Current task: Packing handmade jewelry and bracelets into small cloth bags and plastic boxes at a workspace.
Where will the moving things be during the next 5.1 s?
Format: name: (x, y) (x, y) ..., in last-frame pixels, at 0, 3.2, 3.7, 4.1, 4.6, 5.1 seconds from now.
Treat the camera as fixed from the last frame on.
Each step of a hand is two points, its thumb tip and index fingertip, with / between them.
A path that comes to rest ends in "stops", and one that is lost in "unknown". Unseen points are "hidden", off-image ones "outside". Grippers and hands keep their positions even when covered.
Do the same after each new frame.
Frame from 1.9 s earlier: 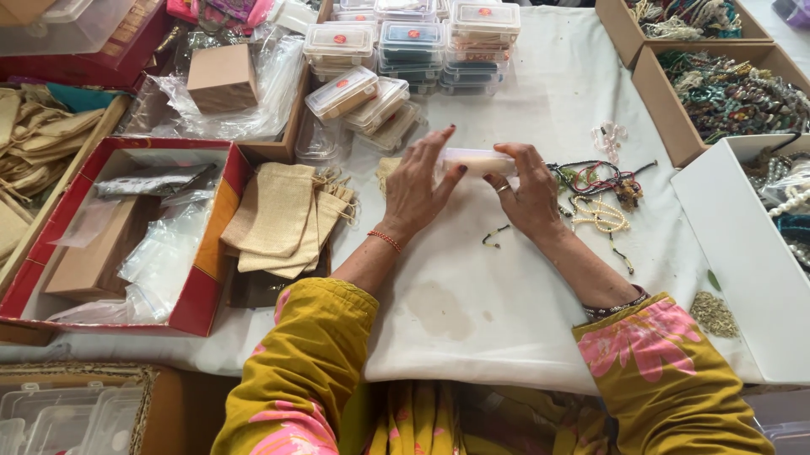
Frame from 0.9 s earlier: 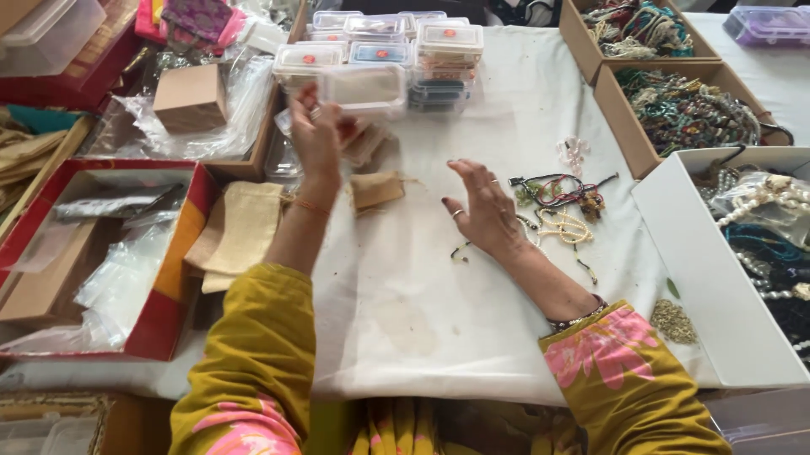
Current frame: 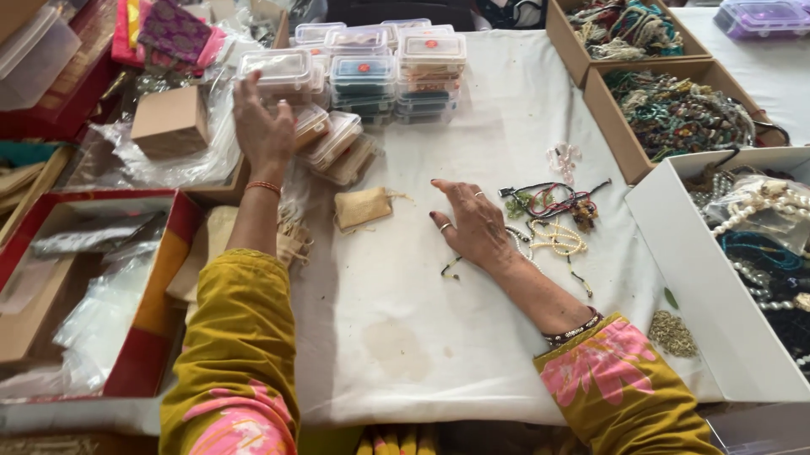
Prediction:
lavender-tinted hinged plastic box: hidden outside (340, 239) (417, 181) (416, 170) (428, 168)
left hand: (280, 108)/(257, 74) outside (347, 250)/(360, 209) (422, 213)/(456, 190) (425, 211)/(415, 159) (433, 225)/(425, 168)
right hand: (434, 216)/(436, 181) (432, 216)/(432, 208) (434, 217)/(435, 209) (440, 223)/(440, 199) (433, 224)/(438, 190) (445, 197)/(454, 177)

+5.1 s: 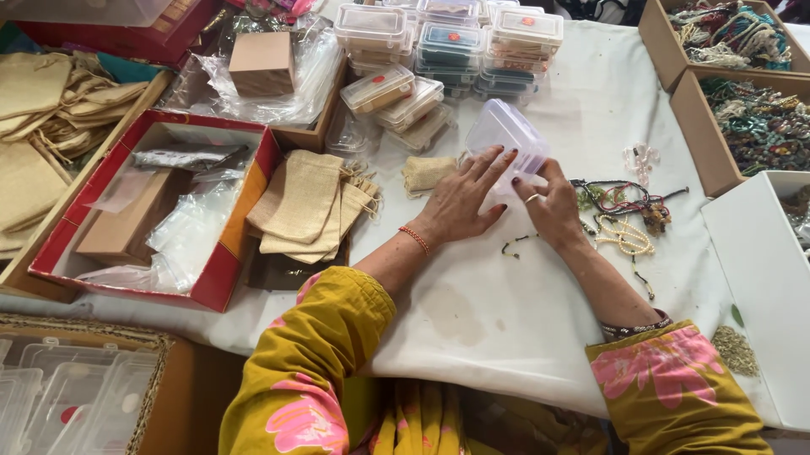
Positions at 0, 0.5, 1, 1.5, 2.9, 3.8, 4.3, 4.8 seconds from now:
lavender-tinted hinged plastic box: (508, 148) (523, 151) (515, 167) (524, 167) (547, 149) (537, 161) (540, 159) (519, 172)
small filled beige cloth pouch: (428, 173) (428, 173) (428, 173) (428, 173) hidden (466, 173) (472, 168) (473, 162)
left hand: (504, 206)/(510, 147) (496, 194)/(504, 139) (503, 187)/(470, 121) (514, 222)/(501, 133) (467, 189)/(454, 160) (476, 186)/(454, 167) (483, 181)/(473, 155) (467, 150)/(456, 132)
right hand: (517, 181)/(528, 162) (556, 156)/(567, 142) (566, 152)/(553, 144) (572, 152)/(556, 144) (601, 149)/(585, 146) (595, 150)/(584, 148) (592, 151)/(597, 145) (564, 156)/(570, 150)

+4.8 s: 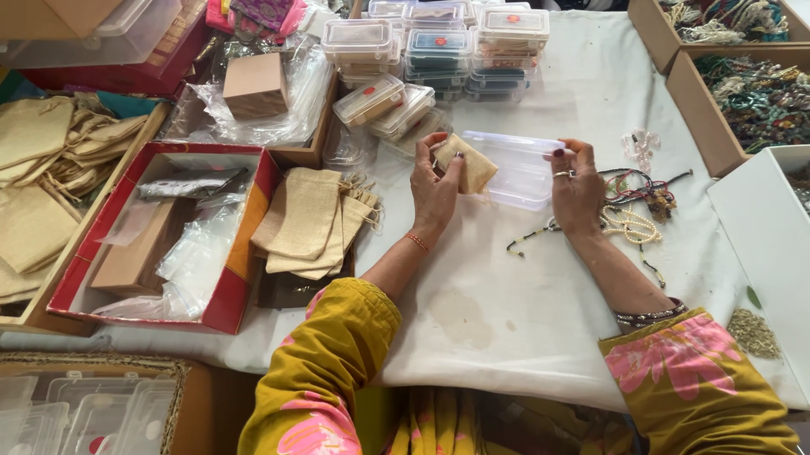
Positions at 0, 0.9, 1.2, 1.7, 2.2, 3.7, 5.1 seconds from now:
lavender-tinted hinged plastic box: (513, 169) (491, 169) (499, 172) (505, 180) (501, 183) (491, 175) (492, 167)
small filled beige cloth pouch: (464, 164) (476, 188) (490, 190) (498, 191) (493, 192) hidden (495, 172)
left hand: (458, 152)/(445, 135) (451, 155)/(437, 139) (459, 153)/(450, 131) (500, 193)/(472, 139) (476, 168)/(469, 146) (484, 184)/(477, 159) (481, 169)/(480, 139)
right hand: (556, 149)/(562, 143) (532, 160)/(533, 153) (546, 155)/(540, 147) (551, 158)/(542, 140) (502, 195)/(542, 132) (498, 198)/(509, 157) (515, 169)/(525, 145)

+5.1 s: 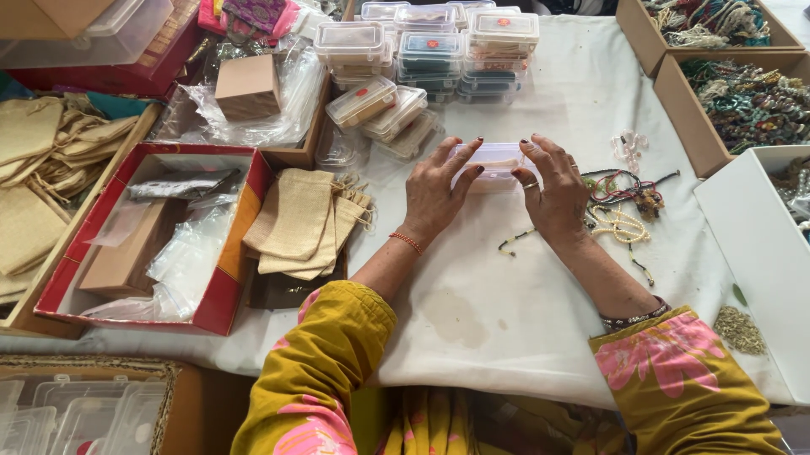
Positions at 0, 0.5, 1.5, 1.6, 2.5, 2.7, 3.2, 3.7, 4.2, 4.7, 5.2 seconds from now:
lavender-tinted hinged plastic box: (492, 167) (491, 166) (492, 166) (493, 166) (494, 167) (493, 167) (496, 166) (498, 163) (481, 133) (358, 87) (357, 88)
small filled beige cloth pouch: (495, 171) (494, 170) (494, 170) (495, 170) (496, 168) (495, 168) (497, 165) (500, 162) (479, 131) hidden hidden
left hand: (481, 168)/(480, 139) (481, 168)/(480, 139) (480, 168)/(479, 139) (480, 168)/(479, 139) (481, 170)/(479, 140) (481, 170)/(480, 140) (484, 173)/(485, 144) (478, 170)/(459, 132) (473, 166)/(456, 134) (381, 133)/(350, 94) (481, 188)/(483, 143)
right hand: (515, 169)/(525, 144) (516, 169)/(524, 144) (515, 168)/(523, 143) (514, 168)/(523, 143) (514, 171)/(526, 135) (513, 173)/(523, 138) (517, 172)/(528, 142) (513, 177)/(537, 138) (515, 174)/(537, 143) (512, 182)/(527, 144) (507, 184)/(513, 150)

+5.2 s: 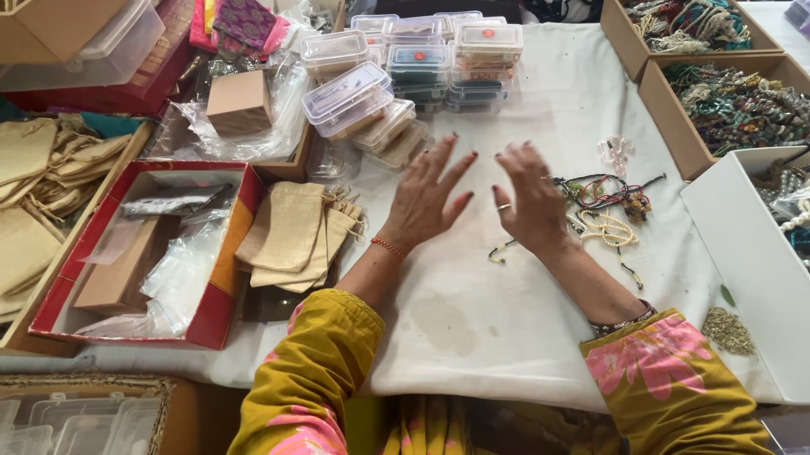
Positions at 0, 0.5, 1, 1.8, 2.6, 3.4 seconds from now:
pale pink bead bracelet: (615, 154) (615, 154) (613, 150) (457, 195) (462, 202) (449, 209)
dark cord bracelet: (609, 190) (609, 190) (609, 190) (609, 190) (568, 166) (456, 176)
left hand: (471, 193)/(471, 148) (477, 220)/(473, 187) (479, 220)/(473, 188) (456, 188)/(459, 180) (468, 214)/(477, 182) (415, 156)/(425, 160)
right hand: (497, 188)/(501, 155) (490, 205)/(494, 188) (580, 172)/(601, 159) (486, 199)/(488, 181) (553, 162)/(554, 154) (563, 186)/(569, 175)

